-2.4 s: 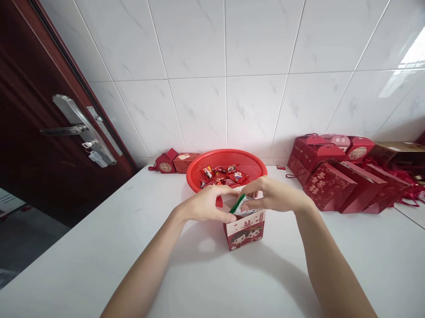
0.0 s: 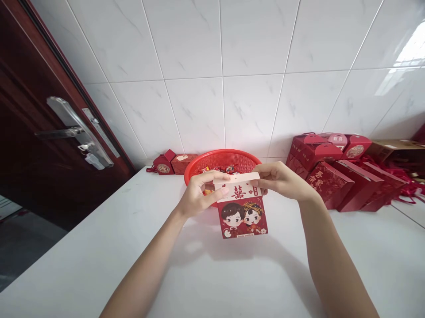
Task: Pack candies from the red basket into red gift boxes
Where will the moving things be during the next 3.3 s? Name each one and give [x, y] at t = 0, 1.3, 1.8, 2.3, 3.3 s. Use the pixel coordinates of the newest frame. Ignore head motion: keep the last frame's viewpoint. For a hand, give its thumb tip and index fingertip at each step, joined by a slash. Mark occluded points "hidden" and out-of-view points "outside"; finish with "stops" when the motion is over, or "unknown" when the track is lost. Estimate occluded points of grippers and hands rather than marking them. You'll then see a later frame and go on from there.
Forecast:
red gift box with cartoon couple: [242, 208] hidden [404, 228] [399, 235] [399, 235]
right hand: [250, 185]/[255, 189] [416, 174]/[413, 179] unknown

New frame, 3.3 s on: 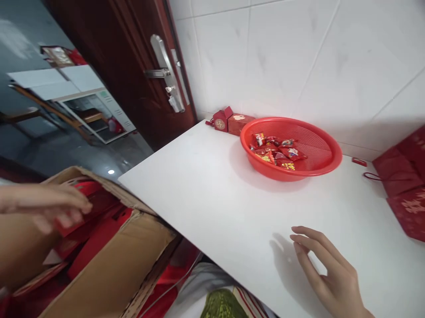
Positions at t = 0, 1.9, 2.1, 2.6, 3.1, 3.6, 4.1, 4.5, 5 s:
plain red gift box with window: hidden [189, 162] [235, 172] [256, 188] [261, 191] stops
red snack packet with yellow lettering: [286, 165] [286, 165] [286, 165] [286, 165] [286, 165] [286, 165] [310, 144] [329, 139] [329, 145]
right hand: [300, 248]/[292, 245] [295, 239]/[284, 238] [295, 229]/[288, 223] [274, 184]/[265, 171] [326, 141]/[320, 143] [316, 145]/[313, 147] [313, 141]/[313, 136] [326, 137]/[323, 135] [322, 139]/[323, 137]

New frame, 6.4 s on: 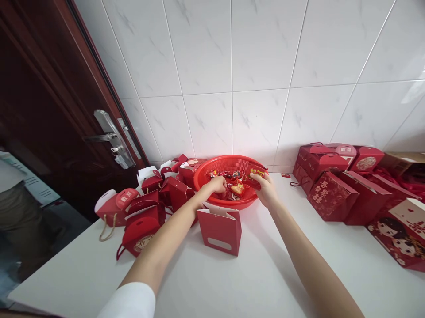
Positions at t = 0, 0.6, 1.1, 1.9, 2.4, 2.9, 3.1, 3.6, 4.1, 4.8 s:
red snack packet with yellow lettering: [256, 174] [256, 176] [240, 193] [250, 175] [249, 175] [245, 177] [246, 178] [260, 170] [260, 169] [255, 173]
red plastic basket: [230, 182] [230, 182] [233, 180] [233, 164] [234, 157] stops
left hand: [228, 191]/[225, 190] [227, 199]/[226, 195] [228, 199]/[230, 191] [238, 183]/[240, 177] [239, 170]/[236, 162] [239, 181]/[238, 171] [240, 181]/[240, 171] [231, 169]/[229, 162] [230, 180]/[233, 178] [226, 177]/[228, 176]
right hand: [249, 173]/[251, 171] [249, 175]/[250, 172] [236, 191]/[240, 189] [246, 174]/[248, 172] [245, 173]/[245, 171] [240, 176]/[241, 173] [240, 176]/[241, 173] [256, 164]/[259, 166] [255, 166]/[258, 167] [252, 168]/[255, 169]

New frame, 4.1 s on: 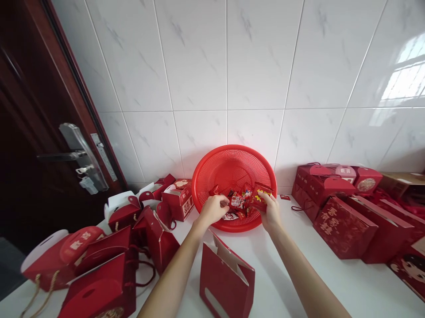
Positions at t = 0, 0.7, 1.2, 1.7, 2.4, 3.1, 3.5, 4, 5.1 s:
plain red gift box with window: [226, 280] [226, 280] [226, 280] [226, 280] [226, 280] [226, 280] [226, 280] [226, 280] [247, 273]
red snack packet with yellow lettering: [262, 194] [256, 199] [255, 201] [260, 199] [266, 196] [262, 193] [281, 187] [285, 185] [265, 214]
small orange-red wrapped candy: hidden hidden hidden hidden [235, 201] [246, 198] [266, 189] [270, 188] [250, 230]
left hand: [226, 207]/[230, 205] [222, 203]/[224, 201] [227, 203]/[228, 204] [245, 223]/[247, 216] [238, 204]/[241, 206] [237, 196]/[239, 201] [230, 217]/[234, 218] [247, 224]/[248, 210] [245, 254]/[251, 235]
right hand: [257, 192]/[260, 193] [253, 194]/[256, 195] [251, 196]/[254, 197] [257, 193]/[260, 195] [263, 190]/[265, 192] [250, 196]/[253, 188] [268, 188]/[271, 181] [269, 188]/[274, 180] [253, 235]/[249, 215]

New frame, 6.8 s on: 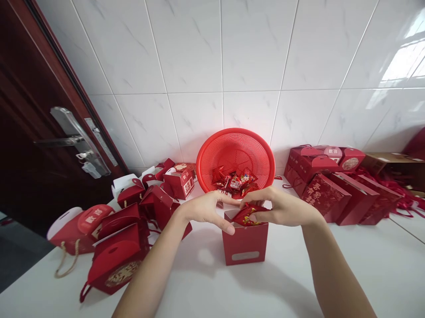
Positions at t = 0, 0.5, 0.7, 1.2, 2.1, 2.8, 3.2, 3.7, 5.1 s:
plain red gift box with window: [245, 238] [248, 238] [249, 238] [249, 238] [248, 228] [238, 206] [239, 205] [245, 212] hidden
red snack packet with yellow lettering: [250, 216] [255, 217] [255, 217] [253, 218] [249, 246] [238, 221] [238, 218] [244, 225] hidden
left hand: [235, 235]/[251, 205] [238, 237]/[250, 204] [238, 237]/[252, 204] [236, 238]/[252, 207] [236, 210]/[249, 201] [225, 177]/[226, 171] [226, 178]/[225, 171] [230, 182]/[232, 178] [249, 257]/[257, 257]
right hand: [250, 217]/[240, 217] [255, 221]/[246, 218] [257, 221]/[247, 218] [250, 226]/[238, 227] [255, 201]/[251, 190] [249, 185]/[250, 185] [257, 170]/[252, 181] [251, 176]/[253, 182] unknown

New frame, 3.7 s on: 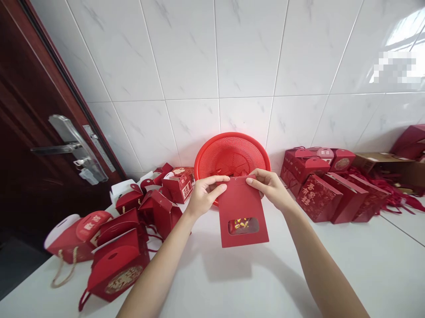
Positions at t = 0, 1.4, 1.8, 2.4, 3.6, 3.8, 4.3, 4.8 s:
plain red gift box with window: [242, 212] hidden outside stops
plain red gift box with window: [166, 215] [166, 215] [171, 224] [217, 214] [243, 253] stops
left hand: [227, 185]/[229, 181] [247, 256]/[254, 256] [168, 188]/[163, 184] [203, 210]/[212, 198] [222, 191]/[226, 189] [219, 188]/[224, 186] [222, 188]/[223, 181] [217, 180]/[221, 179]

